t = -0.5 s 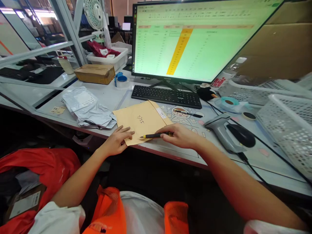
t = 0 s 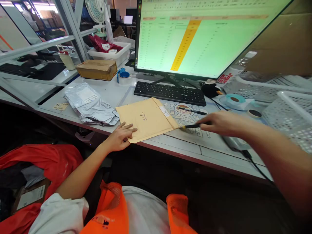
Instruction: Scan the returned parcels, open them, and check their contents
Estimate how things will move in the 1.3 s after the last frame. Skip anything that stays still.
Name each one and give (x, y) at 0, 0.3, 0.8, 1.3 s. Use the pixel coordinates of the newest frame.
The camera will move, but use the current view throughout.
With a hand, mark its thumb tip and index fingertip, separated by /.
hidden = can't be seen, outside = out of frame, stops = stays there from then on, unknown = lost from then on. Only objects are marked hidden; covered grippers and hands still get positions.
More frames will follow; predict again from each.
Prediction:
yellow padded envelope: (146, 119) (146, 120) (146, 119) (184, 119)
black and yellow utility knife: (196, 125) (212, 137) (220, 146) (220, 146)
left hand: (127, 141)/(131, 141) (147, 133)/(142, 128) (155, 129)/(150, 131) (121, 100)/(122, 106)
right hand: (197, 127)/(194, 126) (211, 142)/(212, 134) (165, 134)/(164, 139) (186, 134)/(189, 146)

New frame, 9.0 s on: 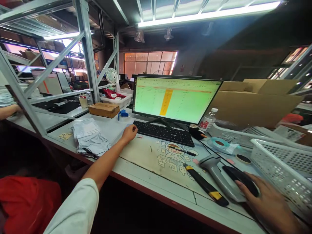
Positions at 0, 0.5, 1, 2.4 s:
black computer mouse: (241, 180) (238, 178) stops
left hand: (137, 129)/(138, 130) (140, 129)/(140, 127) (140, 130)/(140, 127) (144, 133)/(142, 128)

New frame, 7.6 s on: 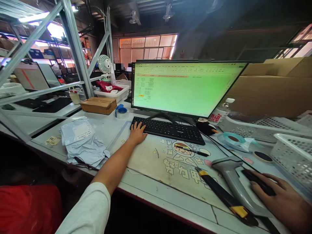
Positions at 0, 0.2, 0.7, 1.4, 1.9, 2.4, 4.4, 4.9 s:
black computer mouse: (258, 183) (257, 182) (258, 181) (257, 179) (256, 179) outside (260, 177) (263, 178)
left hand: (147, 133)/(145, 126) (147, 133)/(145, 126) (147, 133)/(147, 126) (147, 129)/(146, 123) (139, 207)/(149, 187) outside/(113, 227) (93, 144)/(92, 139) (95, 146)/(93, 141)
right hand: (250, 180)/(249, 171) (251, 180)/(250, 171) (251, 179)/(250, 169) (250, 177)/(246, 169) (251, 177)/(249, 168) (261, 227)/(228, 183) (254, 176)/(253, 167) (256, 177)/(254, 168)

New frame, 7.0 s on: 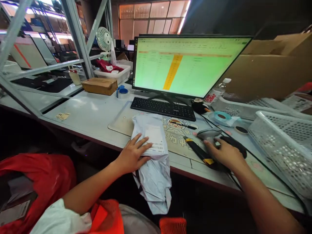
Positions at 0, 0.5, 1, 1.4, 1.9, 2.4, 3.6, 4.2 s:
black and yellow utility knife: (201, 153) (201, 153) (201, 153) (201, 153) (201, 153) (203, 156) (188, 147) (189, 142)
grey plastic mailer with label: (153, 158) (156, 160) (156, 159) (159, 160) (159, 155) (126, 110) (138, 133) (137, 136)
grey barcode scanner: hidden hidden (213, 134) (216, 141) (214, 138) stops
left hand: (149, 159)/(152, 146) (151, 165)/(148, 141) (140, 186)/(145, 151) (136, 158)/(153, 150) (145, 156)/(152, 147) (115, 112)/(115, 113) (124, 138)/(119, 150) (150, 135)/(148, 127)

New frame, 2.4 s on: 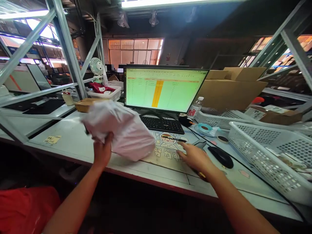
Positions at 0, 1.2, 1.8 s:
black and yellow utility knife: (196, 168) (181, 161) (182, 155)
grey plastic mailer with label: (120, 129) (133, 152) (133, 155)
left hand: (109, 133)/(110, 133) (120, 158)/(115, 172) (145, 152)/(143, 144)
right hand: (177, 150)/(177, 143) (186, 165)/(177, 156) (179, 154)/(176, 148)

